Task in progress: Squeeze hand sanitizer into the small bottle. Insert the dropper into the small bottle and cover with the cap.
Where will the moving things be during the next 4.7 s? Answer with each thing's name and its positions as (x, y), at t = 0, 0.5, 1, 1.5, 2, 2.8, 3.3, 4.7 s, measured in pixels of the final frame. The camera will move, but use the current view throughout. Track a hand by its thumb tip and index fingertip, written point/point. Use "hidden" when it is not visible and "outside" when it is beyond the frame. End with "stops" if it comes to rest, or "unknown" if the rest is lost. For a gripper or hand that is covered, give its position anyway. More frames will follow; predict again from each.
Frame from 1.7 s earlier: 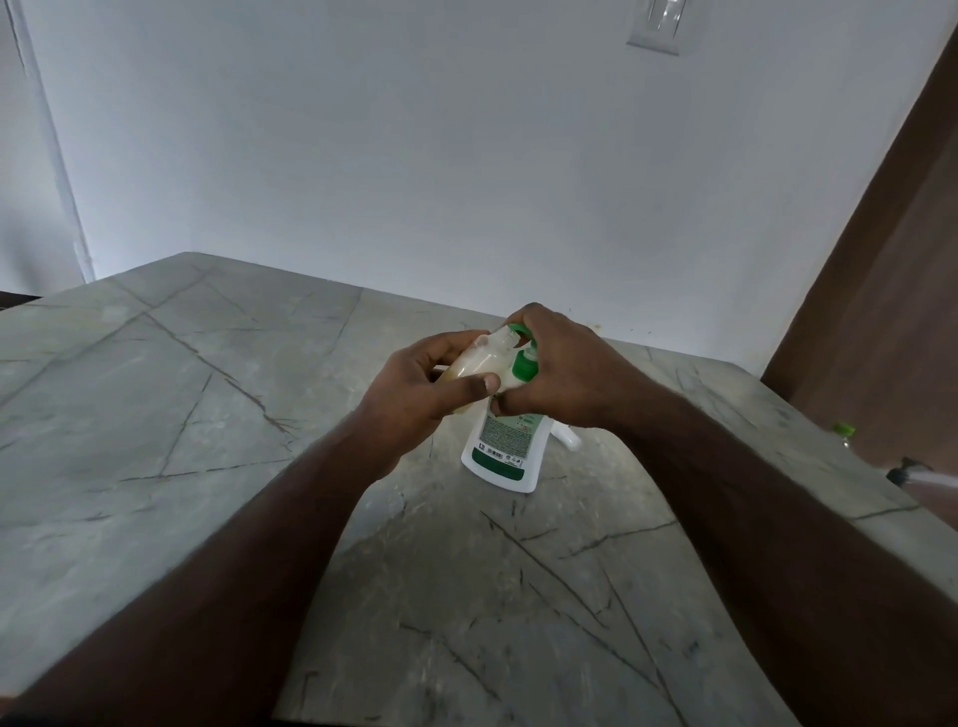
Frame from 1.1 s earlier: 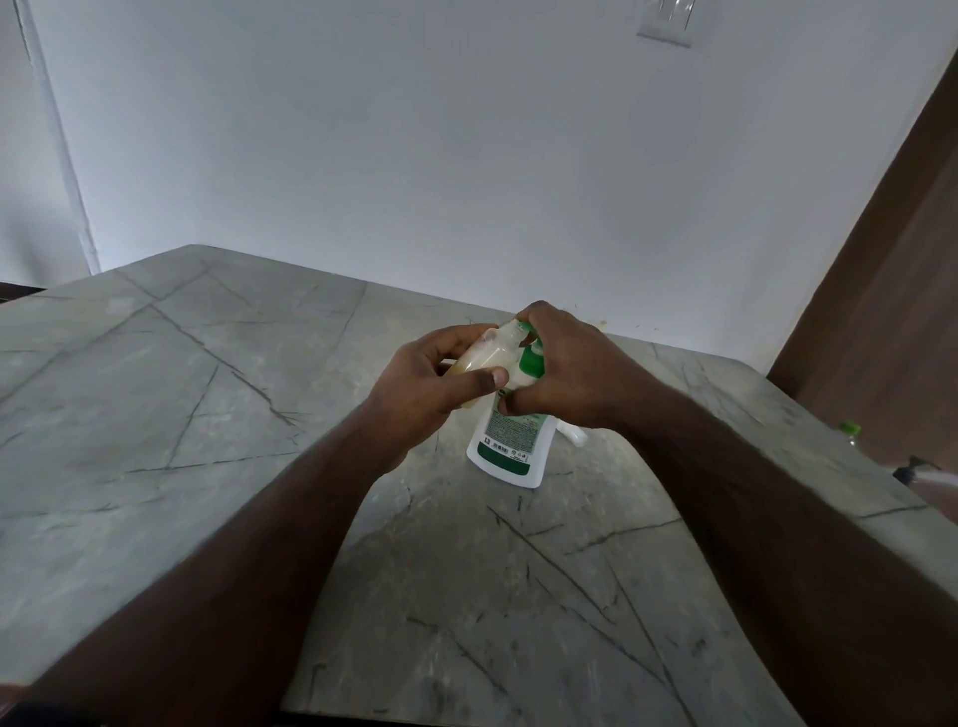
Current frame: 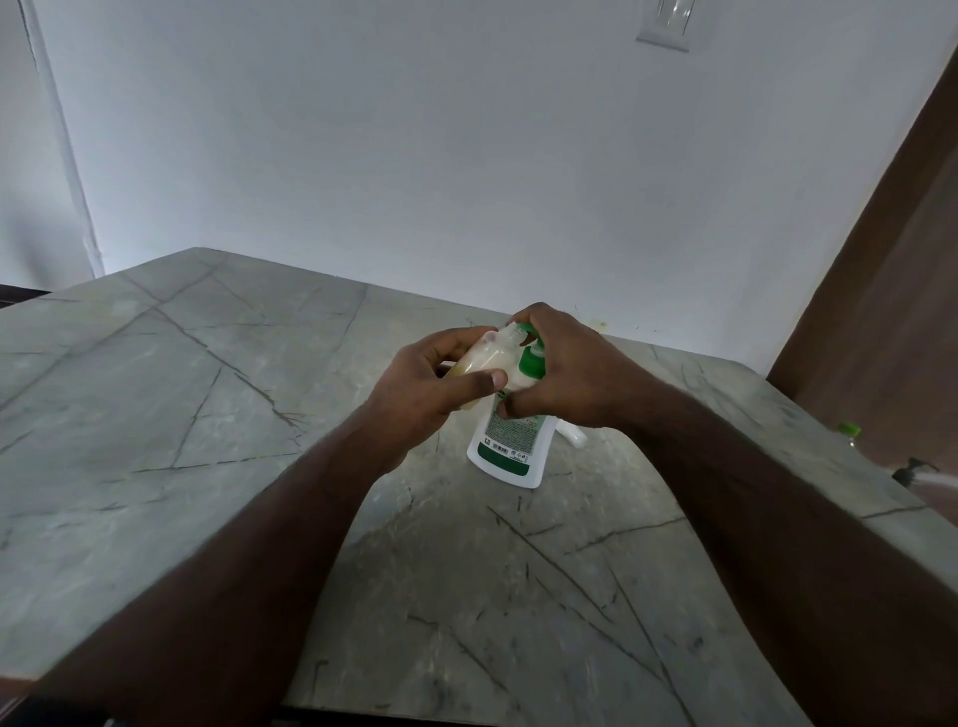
small clear bottle of yellow liquid: (486, 360) (471, 356) (460, 354) (458, 362) (456, 357) (455, 341) (459, 338) (465, 343)
white dropper top with tube: (572, 435) (572, 435) (572, 435) (570, 429) (576, 411) (572, 224) (567, 219) (489, 271)
left hand: (502, 374)/(501, 332) (474, 353)/(480, 333) (459, 352)/(466, 338) (459, 358)/(466, 344) (453, 352)/(458, 339) (454, 336)/(461, 321) (466, 339)/(463, 305) (476, 343)/(472, 304)
right hand: (498, 411)/(507, 329) (513, 387)/(524, 293) (561, 308)/(585, 278) (563, 420)/(576, 417) (561, 414)/(574, 406) (584, 210)/(603, 201) (563, 228)/(585, 190) (501, 305)/(464, 267)

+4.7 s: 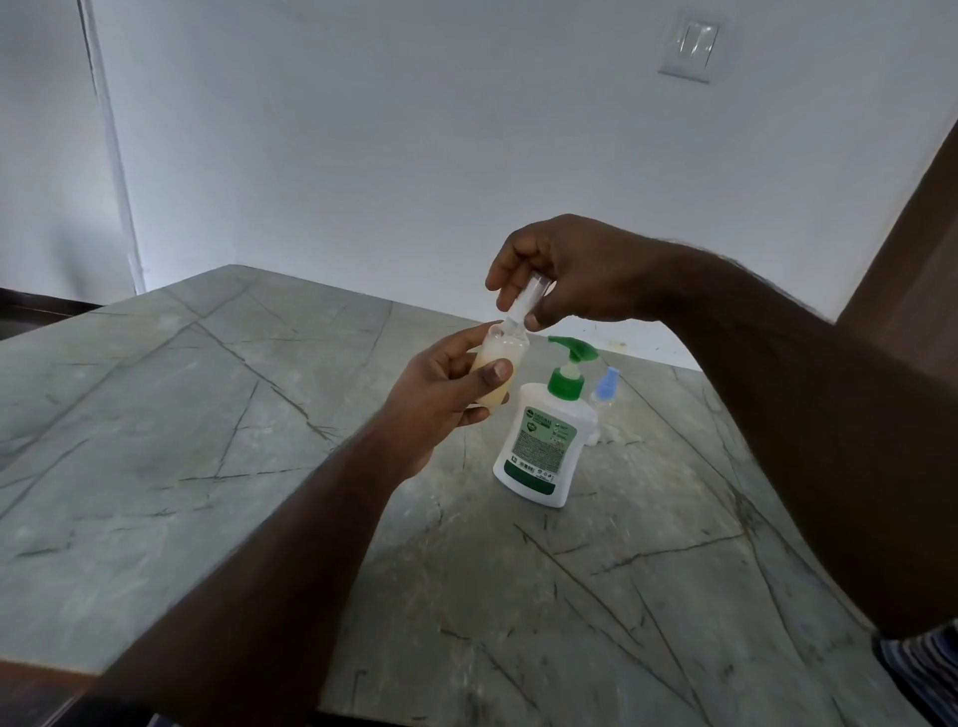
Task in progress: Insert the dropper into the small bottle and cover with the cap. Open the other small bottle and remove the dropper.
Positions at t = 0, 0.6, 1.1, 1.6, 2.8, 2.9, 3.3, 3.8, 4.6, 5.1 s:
small clear bottle of yellow liquid: (497, 364) (497, 366) (496, 364) (494, 361) (485, 347) (483, 338) (669, 305) (609, 451) (596, 455) (596, 455)
white dropper top with tube: (528, 298) (524, 297) (518, 308) (518, 290) (502, 273) (503, 264) (719, 233) (629, 401) (612, 409) (612, 409)
small empty clear bottle: (599, 409) (599, 409) (599, 409) (599, 409) (599, 409) (599, 409) (599, 409) hidden hidden (619, 357)
blue dropper top with tube: (608, 384) (608, 384) (608, 384) (608, 384) (608, 384) (608, 384) (608, 384) (608, 384) (602, 386) (649, 322)
left hand: (508, 365)/(504, 327) (508, 363)/(501, 324) (506, 359)/(498, 323) (503, 355)/(498, 324) (493, 344)/(484, 315) (493, 335)/(478, 305) (517, 376)/(494, 344) (528, 414)/(507, 373) (523, 387)/(501, 361) (505, 364)/(494, 342)
right hand: (534, 329)/(498, 291) (506, 314)/(501, 283) (495, 294)/(518, 267) (496, 300)/(505, 244) (484, 293)/(492, 233) (482, 284)/(498, 218) (681, 237)/(732, 191) (605, 414)/(623, 369) (598, 367)/(614, 350) (630, 323)/(646, 309)

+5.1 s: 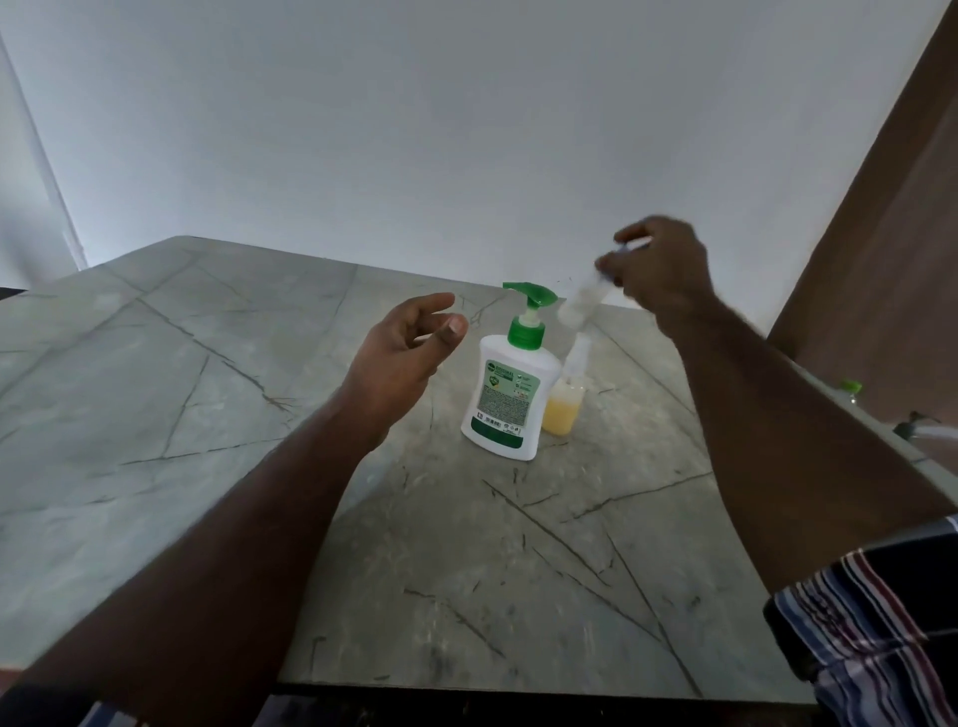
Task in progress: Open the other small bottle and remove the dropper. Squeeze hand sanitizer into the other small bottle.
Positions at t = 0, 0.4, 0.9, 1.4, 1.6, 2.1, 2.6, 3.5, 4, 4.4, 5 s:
small empty clear bottle: (584, 301) (455, 245) (437, 284) (428, 279) (428, 280) (429, 278) (425, 278) (425, 279) (420, 267) (433, 288) (440, 290)
blue dropper top with tube: (614, 262) (495, 170) (473, 250) (462, 237) (465, 224) (463, 232) (464, 216) (462, 233) (570, 210) (642, 391) (572, 438)
left hand: (459, 316)/(449, 295) (440, 294)/(407, 248) (446, 296)/(435, 279) (441, 286)/(438, 280) (438, 287)/(437, 281) (437, 287)/(435, 279) (435, 283)/(434, 283) (437, 284)/(434, 281) (426, 288)/(437, 304) (428, 300)/(430, 298) (446, 316)/(441, 302)
right hand: (593, 264)/(609, 248) (473, 193)/(485, 152) (431, 232)/(459, 244) (430, 209)/(464, 241) (455, 240)/(445, 217) (443, 205)/(470, 221) (455, 230)/(451, 210) (445, 209)/(466, 221) (568, 207)/(575, 205) (621, 374)/(641, 380) (556, 439)/(583, 435)

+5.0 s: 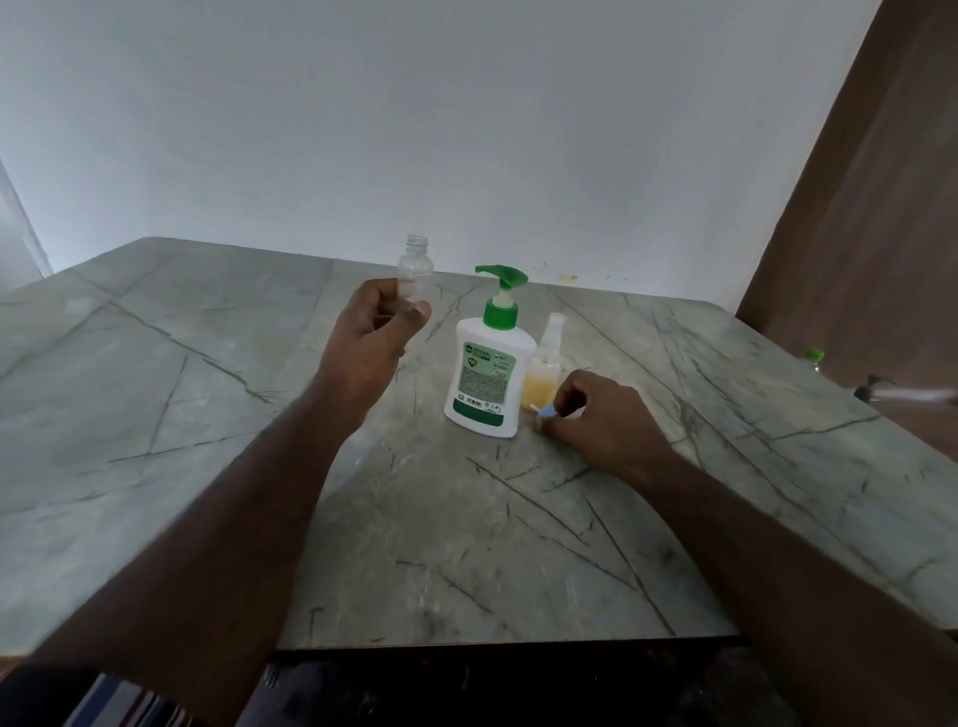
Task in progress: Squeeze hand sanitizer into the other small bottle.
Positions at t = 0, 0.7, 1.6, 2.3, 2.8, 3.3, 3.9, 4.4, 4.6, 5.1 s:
white sanitizer bottle with green pump: (489, 370) (489, 370) (487, 371) (488, 367) (486, 376) (487, 377) (476, 375) (476, 382) (473, 380) (480, 373)
small empty clear bottle: (415, 276) (442, 307) (448, 306) (441, 293) stops
left hand: (422, 301)/(416, 288) (441, 338)/(447, 319) (445, 318)/(455, 298) (442, 305)/(445, 283) (442, 319)/(444, 299) (438, 328)/(439, 306) (433, 322)/(433, 297) (437, 321)/(436, 297) (433, 321)/(435, 298) (435, 316)/(440, 290)
right hand: (535, 416)/(560, 410) (490, 301)/(505, 257) (488, 316)/(504, 270) (459, 343)/(496, 246) (450, 362)/(483, 251) (453, 346)/(475, 262) (448, 357)/(483, 251) (461, 328)/(475, 288) (446, 341)/(498, 249) (449, 346)/(473, 254)

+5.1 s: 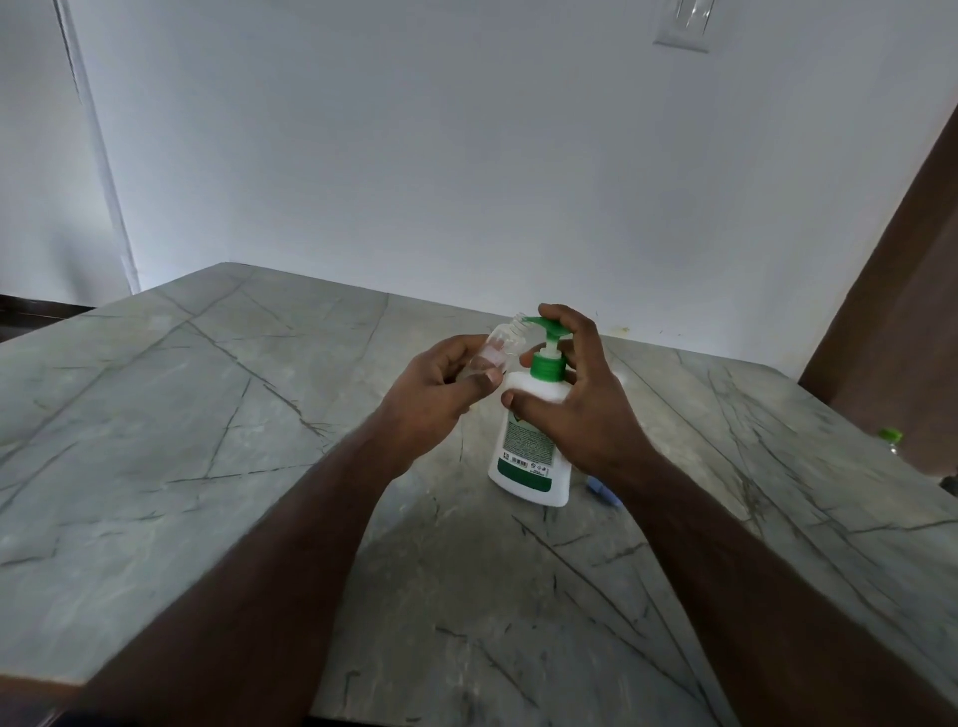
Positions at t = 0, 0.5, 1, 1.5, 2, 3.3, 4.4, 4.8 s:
right hand: (507, 399)/(539, 310) (511, 404)/(544, 321) (511, 413)/(545, 322) (515, 405)/(551, 312) (526, 387)/(557, 320) (529, 376)/(556, 313) stops

